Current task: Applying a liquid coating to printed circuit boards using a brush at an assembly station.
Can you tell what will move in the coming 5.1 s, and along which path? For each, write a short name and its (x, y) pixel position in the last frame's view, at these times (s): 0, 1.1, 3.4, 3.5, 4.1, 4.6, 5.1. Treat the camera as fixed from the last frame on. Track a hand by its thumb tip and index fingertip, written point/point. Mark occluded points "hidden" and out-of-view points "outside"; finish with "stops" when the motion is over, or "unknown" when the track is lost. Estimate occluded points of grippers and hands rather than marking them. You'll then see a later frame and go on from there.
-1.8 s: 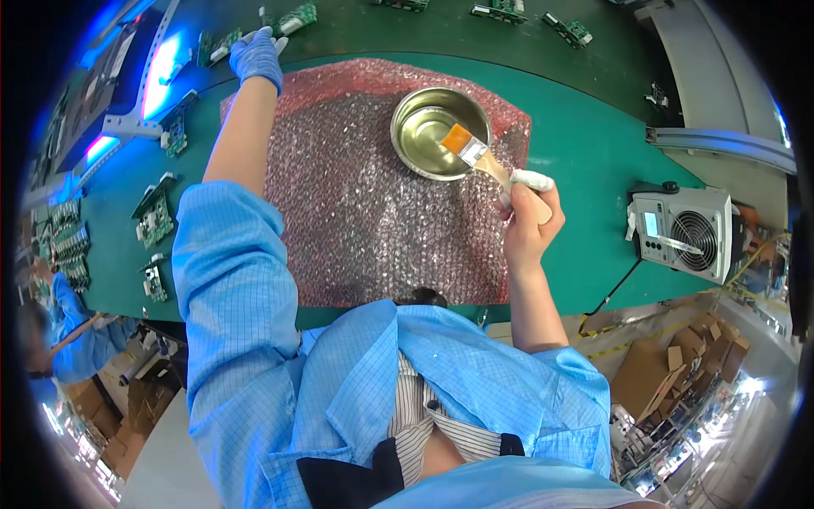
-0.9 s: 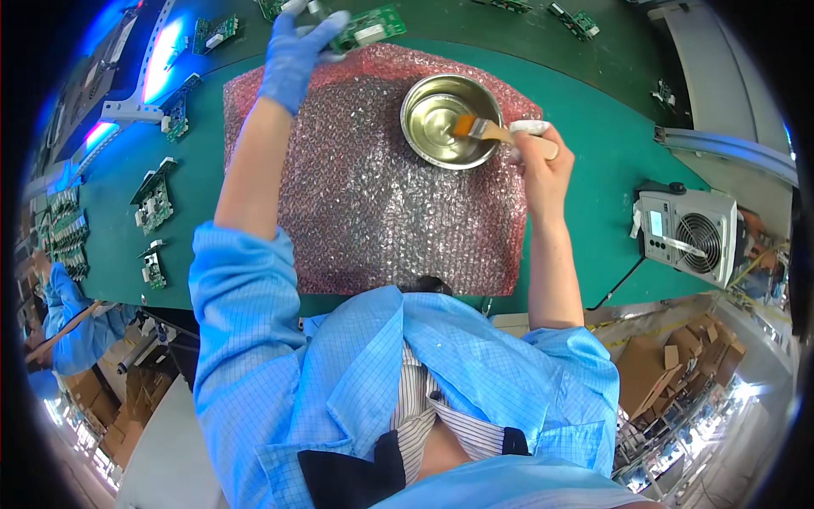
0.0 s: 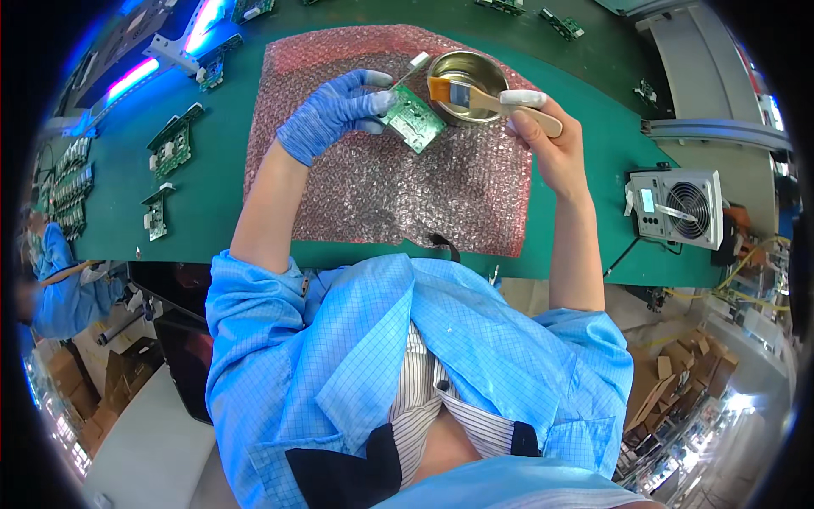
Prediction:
wooden-handled brush with orange bristles: (490, 104) (476, 122) (500, 96) (506, 102) (539, 118) (537, 124) (532, 125)
green circuit board with bracket: (411, 116) (414, 116) (310, 1) (314, 2) outside stops
green circuit board with bracket: (504, 5) (504, 5) (504, 5) (504, 5) (504, 5) (516, 7) outside
left hand: (387, 97)/(392, 77) (397, 87)/(400, 82) outside outside outside outside outside
right hand: (521, 115)/(511, 98) (498, 133)/(487, 125) (510, 125)/(507, 124) (509, 119)/(510, 113) (538, 130)/(536, 125) (535, 134)/(534, 128) (545, 144)/(544, 140)

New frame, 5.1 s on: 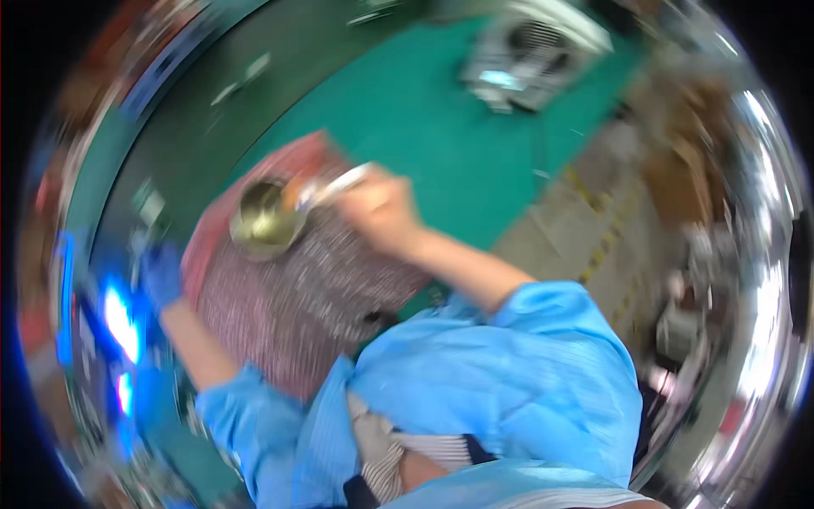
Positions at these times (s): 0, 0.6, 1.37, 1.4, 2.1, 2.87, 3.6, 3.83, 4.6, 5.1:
wooden-handled brush with orange bristles: (324, 193) (302, 187) (311, 167) (303, 175) (261, 276) (265, 282) (295, 266) (292, 260) (281, 253) (295, 244)
green circuit board with bracket: (149, 207) (229, 365) (232, 348) (233, 348) (252, 355) (254, 340) (253, 333) (247, 326) (232, 311) (192, 252)
left hand: (149, 243)/(153, 234) (206, 342)/(223, 314) (236, 314)/(229, 293) (236, 312)/(226, 291) (235, 300)/(239, 278) (234, 289)/(236, 273) (234, 294)/(233, 276) (232, 294)/(229, 279) (220, 296)/(214, 287) (166, 261)/(169, 259)
right hand: (349, 193)/(347, 187) (301, 177)/(299, 177) (322, 153)/(318, 150) (316, 162)/(312, 158) (273, 267)/(264, 259) (280, 275)/(268, 273) (307, 256)/(298, 250) (306, 250)/(299, 244) (296, 245)/(291, 243) (311, 236)/(307, 232)

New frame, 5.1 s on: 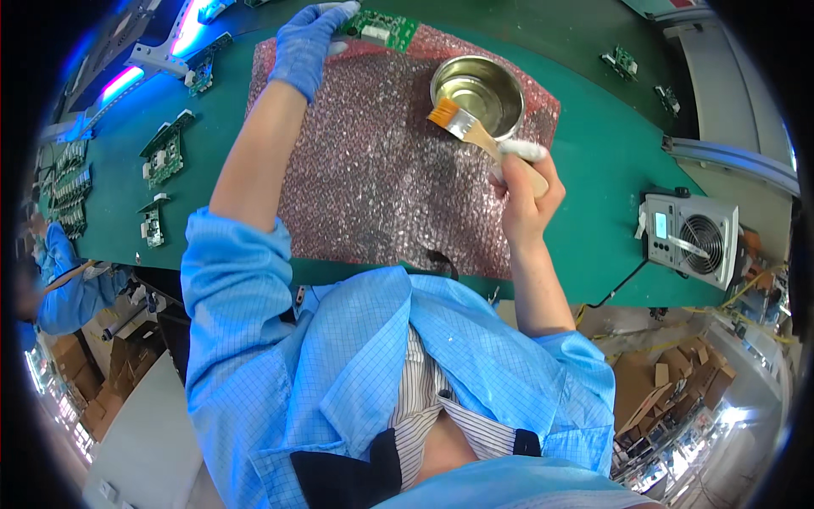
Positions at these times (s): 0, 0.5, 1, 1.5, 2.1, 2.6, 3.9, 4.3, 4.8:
wooden-handled brush with orange bristles: (483, 140) (524, 129) (516, 123) (514, 115) (537, 114) (459, 126) (467, 136) (464, 146) (460, 144)
green circuit board with bracket: (380, 29) outside stops
green circuit board with bracket: (511, 4) (511, 4) outside (303, 37) (381, 141) (387, 183) (391, 140) (396, 109) (395, 81)
left hand: (335, 6)/(333, 10) outside outside (272, 54)/(277, 51) (356, 82)/(374, 68) (386, 109)/(400, 93) (381, 95)/(391, 78) (368, 84)/(374, 66) (361, 68)/(362, 51)
right hand: (508, 154)/(502, 146) (552, 155)/(549, 147) (543, 130)/(539, 124) (533, 114)/(528, 112) (574, 129)/(566, 116) (489, 136)/(479, 119) (497, 146)/(484, 132) (487, 157)/(479, 147) (485, 147)/(477, 142)

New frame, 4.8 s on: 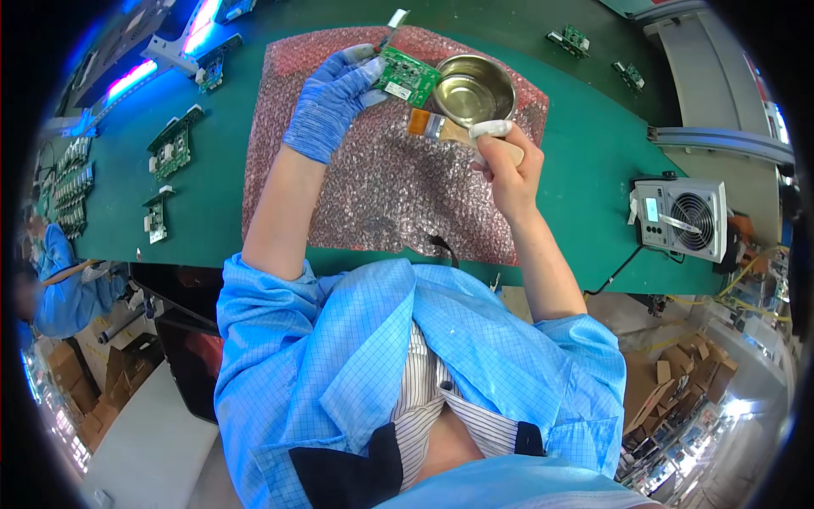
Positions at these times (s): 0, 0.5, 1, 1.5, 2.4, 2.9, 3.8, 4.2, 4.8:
wooden-handled brush with orange bristles: (463, 135) (563, 69) (548, 23) outside (503, 109) (553, 116) (488, 120) (491, 139) (487, 127)
green circuit board with bracket: (406, 76) (341, 10) outside stops
green circuit board with bracket: (571, 41) (571, 41) (565, 34) (434, 8) (356, 97) (380, 104) (430, 144) (418, 121) (415, 119)
left hand: (373, 67)/(373, 52) (313, 9)/(308, 11) (323, 49)/(321, 44) (418, 72)/(384, 33) (324, 106)/(327, 82) (338, 85)/(348, 84) (419, 100)/(426, 93) (400, 88)/(406, 80) (397, 85)/(402, 75)
right hand: (487, 137)/(479, 133) (553, 70)/(555, 73) (542, 46)/(545, 37) (425, 17)/(437, 0) (515, 104)/(508, 103) (572, 114)/(567, 114) (512, 124)/(499, 115) (514, 146)/(502, 136) (507, 136)/(495, 121)

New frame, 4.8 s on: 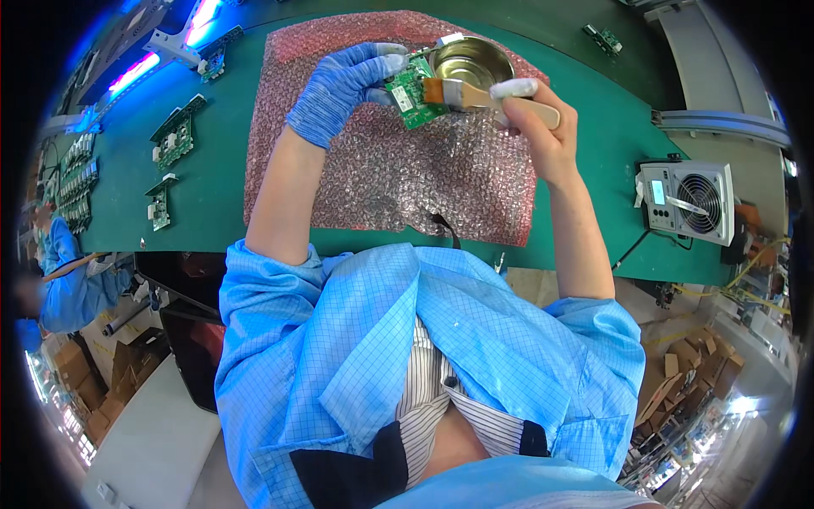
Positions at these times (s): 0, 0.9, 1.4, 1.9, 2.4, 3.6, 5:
wooden-handled brush with orange bristles: (487, 99) (484, 112) (471, 110) (504, 83) (577, 32) (405, 8) (569, 89)
green circuit board with bracket: (415, 93) (415, 85) (414, 62) (411, 48) outside outside outside
green circuit board with bracket: (603, 38) (603, 38) (603, 38) (603, 38) (603, 38) (375, 44) (401, 89)
left hand: (397, 62)/(402, 54) (389, 63)/(393, 51) (386, 57)/(380, 42) (369, 42)/(365, 32) outside (403, 86)/(366, 42) (370, 76)/(376, 65)
right hand: (507, 107)/(495, 94) (504, 121)/(492, 111) (495, 107)/(485, 98) (521, 89)/(513, 79) (561, 38)/(572, 37) (385, 40)/(403, 21) (588, 90)/(585, 88)

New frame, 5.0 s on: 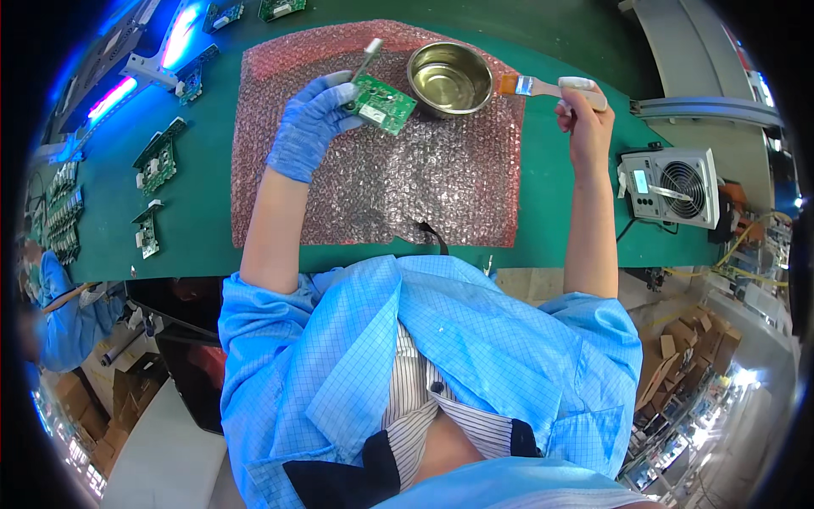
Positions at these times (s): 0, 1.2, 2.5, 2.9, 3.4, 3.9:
wooden-handled brush with orange bristles: (547, 89) (475, 119) (460, 125) (456, 107) (487, 102) (492, 99)
green circuit board with bracket: (380, 103) (402, 114) (390, 85) (385, 73) (346, 16) outside
left hand: (348, 90)/(353, 78) (386, 88)/(388, 76) (359, 78)/(361, 62) (352, 70)/(349, 57) (323, 8)/(315, 11) (261, 39)/(255, 38)
right hand: (566, 89)/(563, 86) (493, 128)/(485, 117) (478, 131)/(471, 123) (470, 117)/(463, 112) (507, 114)/(509, 104) (519, 102)/(511, 99)

